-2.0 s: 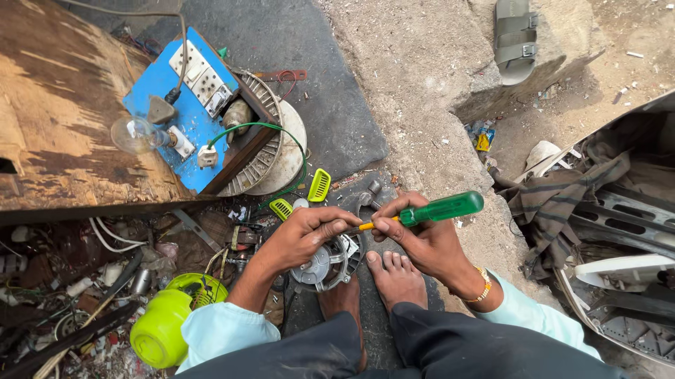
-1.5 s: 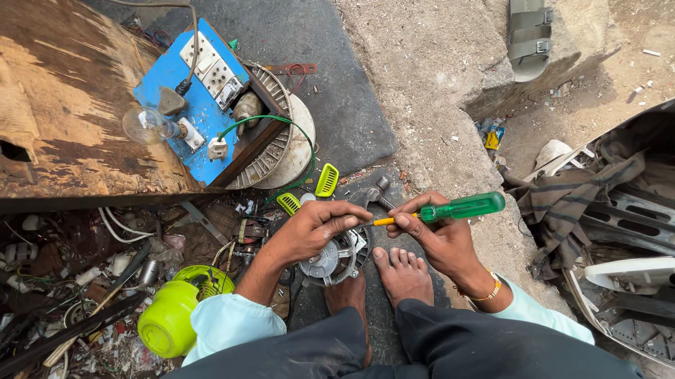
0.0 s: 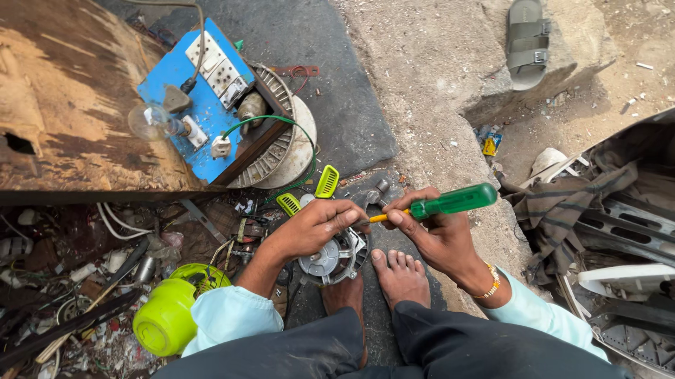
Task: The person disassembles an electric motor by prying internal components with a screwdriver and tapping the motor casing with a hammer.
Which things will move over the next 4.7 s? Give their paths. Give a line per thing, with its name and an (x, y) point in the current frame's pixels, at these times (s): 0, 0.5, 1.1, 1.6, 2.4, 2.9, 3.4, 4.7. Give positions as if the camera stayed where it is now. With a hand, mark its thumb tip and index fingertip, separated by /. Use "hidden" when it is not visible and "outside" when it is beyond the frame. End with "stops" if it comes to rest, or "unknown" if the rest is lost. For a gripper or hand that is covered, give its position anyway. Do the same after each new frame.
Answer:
green-handled screwdriver: (427, 208) (421, 213) (419, 225) (415, 227) (415, 225) (418, 216) (417, 212) (416, 217)
steel claw hammer: (380, 202) (380, 202) (380, 202) (380, 202) (380, 202) (399, 221) (589, 216) (656, 244)
left hand: (355, 214)/(365, 225) (357, 217)/(369, 224) (357, 217)/(370, 224) (359, 231)/(374, 223) (356, 231)/(365, 231) (357, 228)/(365, 230) stops
right hand: (395, 217)/(396, 206) (387, 226)/(391, 213) (383, 235)/(389, 220) (379, 238)/(385, 223) (403, 239)/(414, 204) (412, 236)/(419, 220) (525, 234)/(509, 251) outside/(607, 272)

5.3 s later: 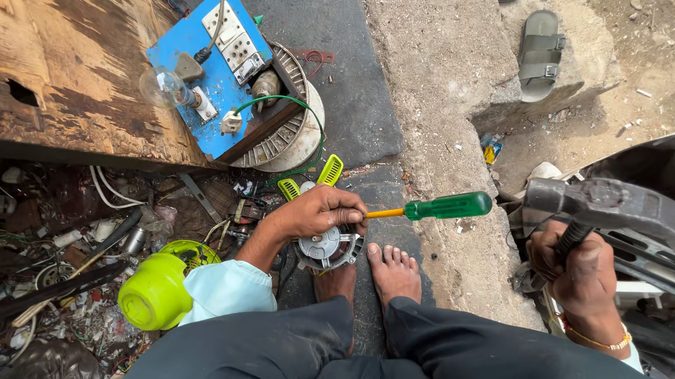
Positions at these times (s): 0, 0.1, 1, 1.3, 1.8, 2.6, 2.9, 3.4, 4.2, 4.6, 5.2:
green-handled screwdriver: (422, 210) (422, 209) (421, 201) (426, 200) (427, 199) (425, 200) (424, 198) (424, 193) (425, 185) (427, 195) (433, 199)
steel claw hammer: (578, 228) (571, 228) (518, 150) (541, 154) (539, 150) (535, 146) (534, 149) (629, 214) (568, 160) (512, 135) (540, 148)
left hand: (360, 218)/(364, 222) (359, 217)/(363, 221) (357, 213)/(365, 214) (356, 209)/(369, 211) (357, 212)/(369, 210) (358, 214)/(371, 210) (358, 213)/(367, 212) (359, 209)/(368, 209) (359, 215)/(370, 215) (358, 217)/(370, 213) (359, 216)/(374, 210)
right hand: (596, 254)/(553, 269) (590, 251)/(548, 267) (447, 207)/(444, 179) (455, 199)/(452, 180) (458, 196)/(453, 177) (453, 198)/(452, 179) (512, 204)/(489, 190) (639, 244)/(588, 249) (507, 207)/(502, 183) (461, 184)/(456, 174) (470, 189)/(469, 182)

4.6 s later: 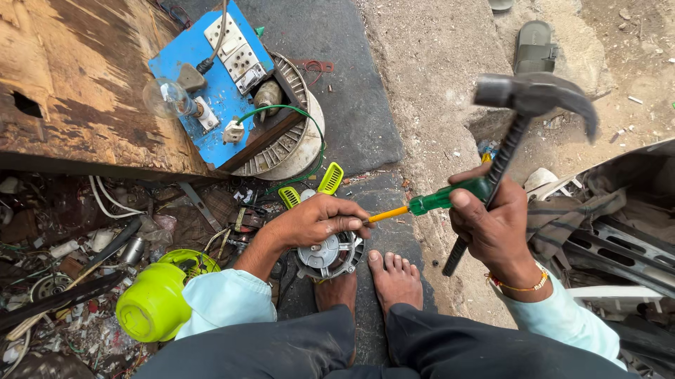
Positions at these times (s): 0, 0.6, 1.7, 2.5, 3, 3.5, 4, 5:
steel claw hammer: (508, 145) (538, 157) (527, 159) (561, 212) (631, 206) (572, 183) (520, 154) (515, 148)
right hand: (459, 193)/(454, 183) (468, 197)/(467, 190) (450, 209)/(458, 196) (561, 243)/(541, 259) (622, 229)/(581, 240) (523, 219)/(513, 204) (461, 198)/(454, 179) (457, 196)/(452, 182)

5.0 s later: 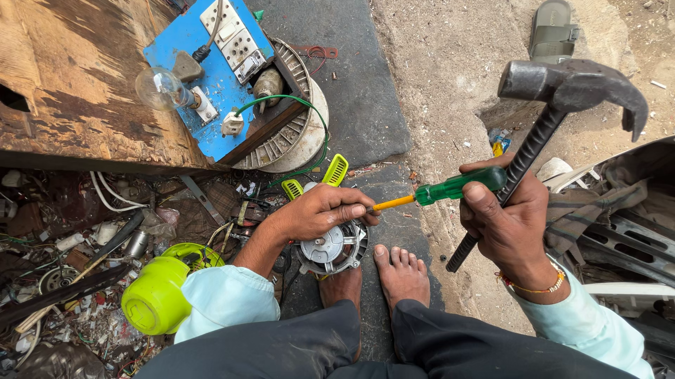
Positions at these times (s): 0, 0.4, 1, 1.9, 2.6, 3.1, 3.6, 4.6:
green-handled screwdriver: (433, 193) (431, 194) (424, 190) (424, 192) (414, 185) (420, 182) (426, 186) (425, 189)
steel claw hammer: (538, 135) (536, 134) (521, 126) (578, 184) (556, 183) (574, 141) (524, 131) (523, 142)
right hand: (472, 188)/(466, 172) (468, 191)/(463, 174) (456, 183)/(456, 168) (579, 216)/(542, 225) (598, 209)/(584, 236) (516, 187)/(513, 167) (457, 184)/(453, 159) (455, 190)/(456, 165)

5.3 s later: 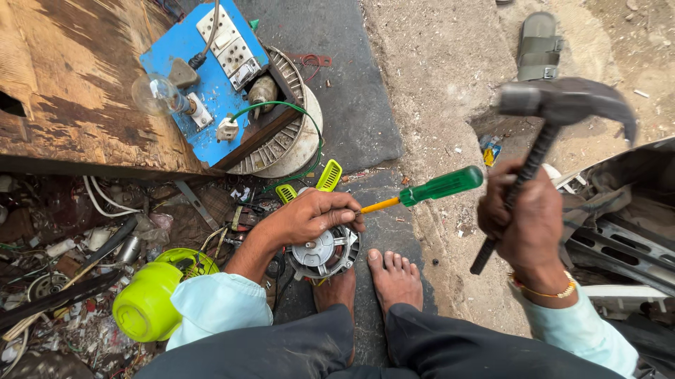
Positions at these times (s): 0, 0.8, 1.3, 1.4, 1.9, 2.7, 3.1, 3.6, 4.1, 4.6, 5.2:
green-handled screwdriver: (417, 194) (415, 193) (414, 182) (416, 184) (414, 183) (393, 130) (377, 157) (315, 168) (338, 197) (352, 196) (354, 205)
steel claw hammer: (540, 147) (521, 179) (469, 208) (446, 215) (404, 227) stops
electric motor with silver casing: (322, 252) (322, 252) (322, 252) (322, 252) (322, 252) (322, 252) (322, 252) (306, 264) (320, 263) (330, 251) (336, 260)
left hand: (353, 217)/(359, 219) (349, 214)/(357, 214) (350, 212)/(357, 211) (350, 213)/(357, 212) (348, 215)/(356, 213) (325, 191)/(337, 187) (294, 216)/(303, 202) (313, 303)/(279, 228) (328, 301)/(298, 235) (341, 293)/(306, 227) (340, 295)/(328, 223)
right hand: (528, 186)/(494, 183) (536, 204)/(533, 212) (456, 211)/(463, 232) (437, 220)/(442, 238) (404, 239)/(416, 235) (393, 191)/(391, 151) (338, 193)/(325, 160) (315, 173)/(316, 84) (350, 194)/(355, 150) (354, 205)/(373, 163) (357, 215)/(373, 172)

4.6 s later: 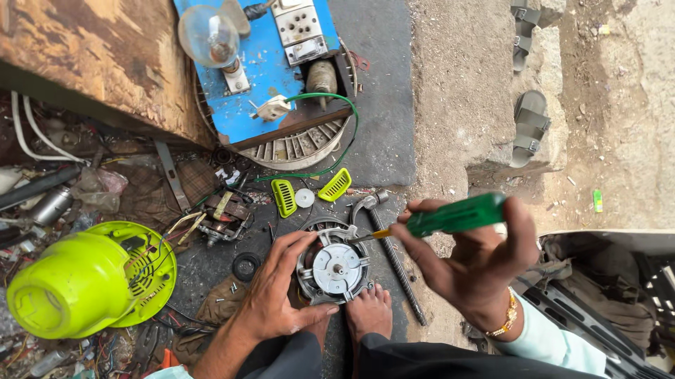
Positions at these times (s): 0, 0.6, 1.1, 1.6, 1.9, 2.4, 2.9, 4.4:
green-handled screwdriver: (427, 223) (419, 232) (467, 266) (469, 266) (469, 287) (435, 306) (430, 312) (418, 304)
electric motor with silver casing: (333, 266) (336, 277) (352, 279) (348, 285) (356, 290) (354, 287) (343, 295) (347, 288)
left hand: (333, 314)/(311, 235) (331, 317)/(333, 236) (346, 310)/(346, 247) (357, 320)/(344, 258) (353, 338)/(351, 241) (359, 314)/(358, 251) (332, 292)/(350, 253) (331, 279)/(357, 250)
right hand: (402, 229)/(505, 202) (400, 239)/(483, 209) (453, 286)/(464, 240) (489, 282)/(492, 258) (482, 308)/(475, 271) (442, 330)/(465, 329) (444, 341)/(461, 337) (422, 321)/(440, 326)

